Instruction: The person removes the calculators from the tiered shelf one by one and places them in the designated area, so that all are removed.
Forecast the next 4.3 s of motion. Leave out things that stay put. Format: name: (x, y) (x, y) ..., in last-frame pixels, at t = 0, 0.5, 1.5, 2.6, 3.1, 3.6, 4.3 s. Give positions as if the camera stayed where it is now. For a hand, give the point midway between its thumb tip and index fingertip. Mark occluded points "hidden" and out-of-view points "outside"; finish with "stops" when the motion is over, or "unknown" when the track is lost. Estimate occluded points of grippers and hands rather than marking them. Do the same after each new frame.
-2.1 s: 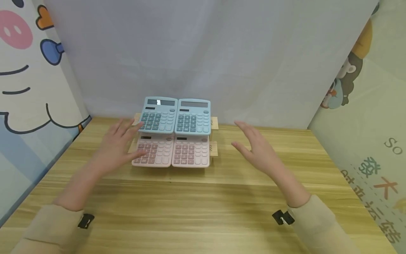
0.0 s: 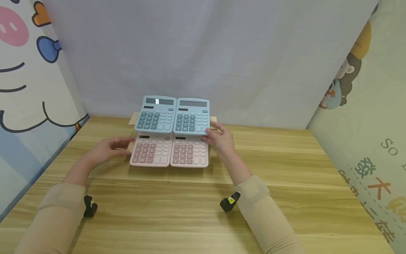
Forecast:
light blue calculator: (192, 116) (194, 118) (199, 120) (224, 116) (236, 120) (242, 125) (243, 133)
right hand: (205, 126) (207, 128) (213, 129) (237, 127) (248, 130) (252, 135) (252, 140)

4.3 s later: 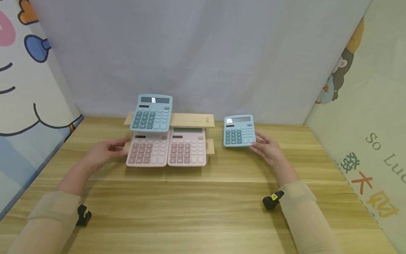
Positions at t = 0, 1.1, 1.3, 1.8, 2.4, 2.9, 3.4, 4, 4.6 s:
right hand: (249, 137) (248, 139) (248, 140) (246, 141) (249, 138) (244, 133) (238, 128) (219, 125) (196, 125)

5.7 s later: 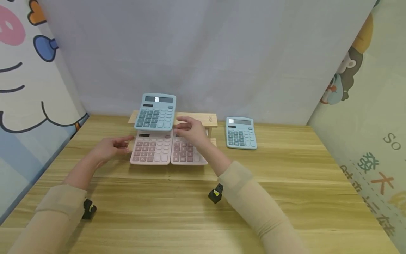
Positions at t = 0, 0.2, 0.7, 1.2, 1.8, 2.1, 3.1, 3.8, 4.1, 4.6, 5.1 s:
light blue calculator: (156, 111) (156, 111) (156, 112) (156, 113) (157, 117) (159, 118) (174, 115) (193, 112) (204, 111) (223, 112) (243, 115)
right hand: (175, 125) (173, 125) (170, 122) (171, 124) (172, 127) (174, 127) (190, 124) (210, 121) (220, 121) (238, 122) (257, 125)

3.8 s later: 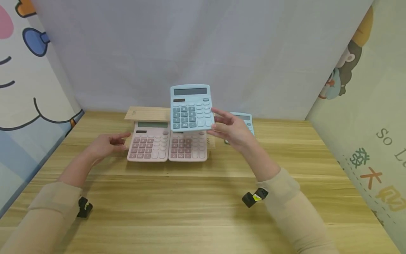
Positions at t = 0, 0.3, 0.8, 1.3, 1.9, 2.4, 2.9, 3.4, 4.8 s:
light blue calculator: (192, 108) (202, 107) (222, 108) (242, 111) (263, 111) (272, 115) (277, 120) (277, 127) (272, 130)
right hand: (208, 118) (219, 117) (237, 119) (256, 121) (275, 122) (281, 125) (285, 129) (285, 134) (279, 138)

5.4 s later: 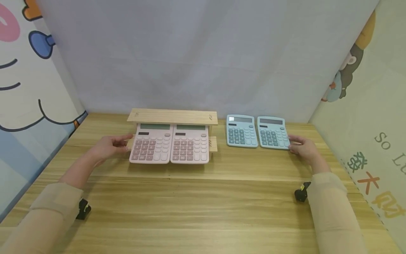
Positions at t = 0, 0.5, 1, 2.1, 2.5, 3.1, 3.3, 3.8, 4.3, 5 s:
right hand: (281, 140) (281, 137) (280, 135) (263, 127) (252, 127) (233, 135) (229, 138) (218, 147) (209, 152) (203, 151)

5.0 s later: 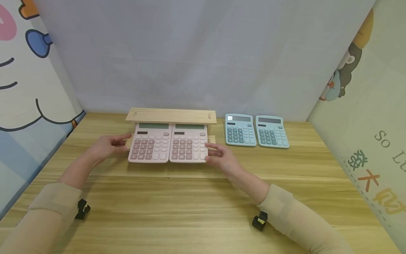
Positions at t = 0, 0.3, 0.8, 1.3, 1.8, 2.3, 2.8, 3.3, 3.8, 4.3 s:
pink calculator: (189, 143) (189, 143) (190, 145) (192, 147) (194, 143) (207, 139) (222, 139) (232, 143) (241, 148) (242, 152)
right hand: (202, 150) (203, 150) (205, 152) (207, 154) (211, 151) (223, 149) (236, 148) (246, 152) (252, 155) (253, 158)

